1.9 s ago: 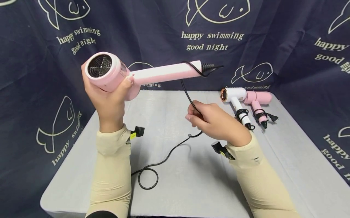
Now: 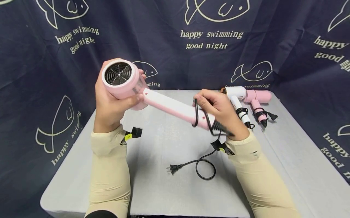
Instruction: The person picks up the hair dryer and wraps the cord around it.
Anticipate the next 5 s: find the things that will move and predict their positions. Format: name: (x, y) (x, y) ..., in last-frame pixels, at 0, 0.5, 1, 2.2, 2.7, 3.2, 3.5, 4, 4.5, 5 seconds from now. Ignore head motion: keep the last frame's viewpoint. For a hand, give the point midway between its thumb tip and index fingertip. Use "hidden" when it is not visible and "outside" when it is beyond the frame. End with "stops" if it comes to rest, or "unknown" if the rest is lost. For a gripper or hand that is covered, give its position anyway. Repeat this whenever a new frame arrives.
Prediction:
light pink hair dryer with black cord: (147, 96) (139, 79) (143, 80) (147, 96) (140, 79) (141, 79) (148, 86) (152, 100) (156, 99) (150, 83)
left hand: (139, 80) (128, 66) (133, 68) (140, 79) (131, 66) (132, 67) (138, 73) (146, 85) (150, 83) (139, 69)
right hand: (201, 102) (189, 109) (195, 102) (197, 104) (187, 107) (197, 116) (199, 108) (207, 100) (195, 102) (189, 116)

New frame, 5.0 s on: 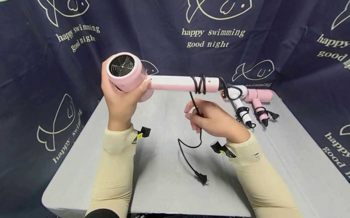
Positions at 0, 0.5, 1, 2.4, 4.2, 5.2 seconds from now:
light pink hair dryer with black cord: (150, 82) (149, 79) (154, 91) (141, 78) (156, 89) (129, 74)
left hand: (140, 68) (140, 67) (148, 77) (130, 64) (148, 72) (119, 63)
right hand: (190, 115) (200, 108) (208, 100) (189, 130) unknown

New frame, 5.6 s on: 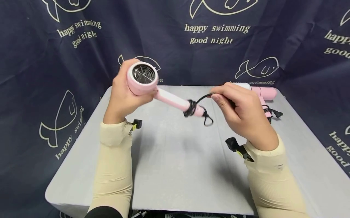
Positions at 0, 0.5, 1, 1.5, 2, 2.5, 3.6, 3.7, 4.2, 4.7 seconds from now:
light pink hair dryer with black cord: (157, 92) (160, 101) (147, 77) (159, 81) (170, 96) (168, 96) (182, 79) (191, 77) (211, 94) (215, 97)
left hand: (152, 77) (155, 84) (138, 63) (151, 67) (167, 84) (165, 82) (154, 70) (152, 69) (154, 71) (157, 73)
right hand: (214, 96) (209, 98) (194, 106) (200, 101) (204, 98) (192, 104) (200, 99) (205, 97) (217, 104) (220, 106)

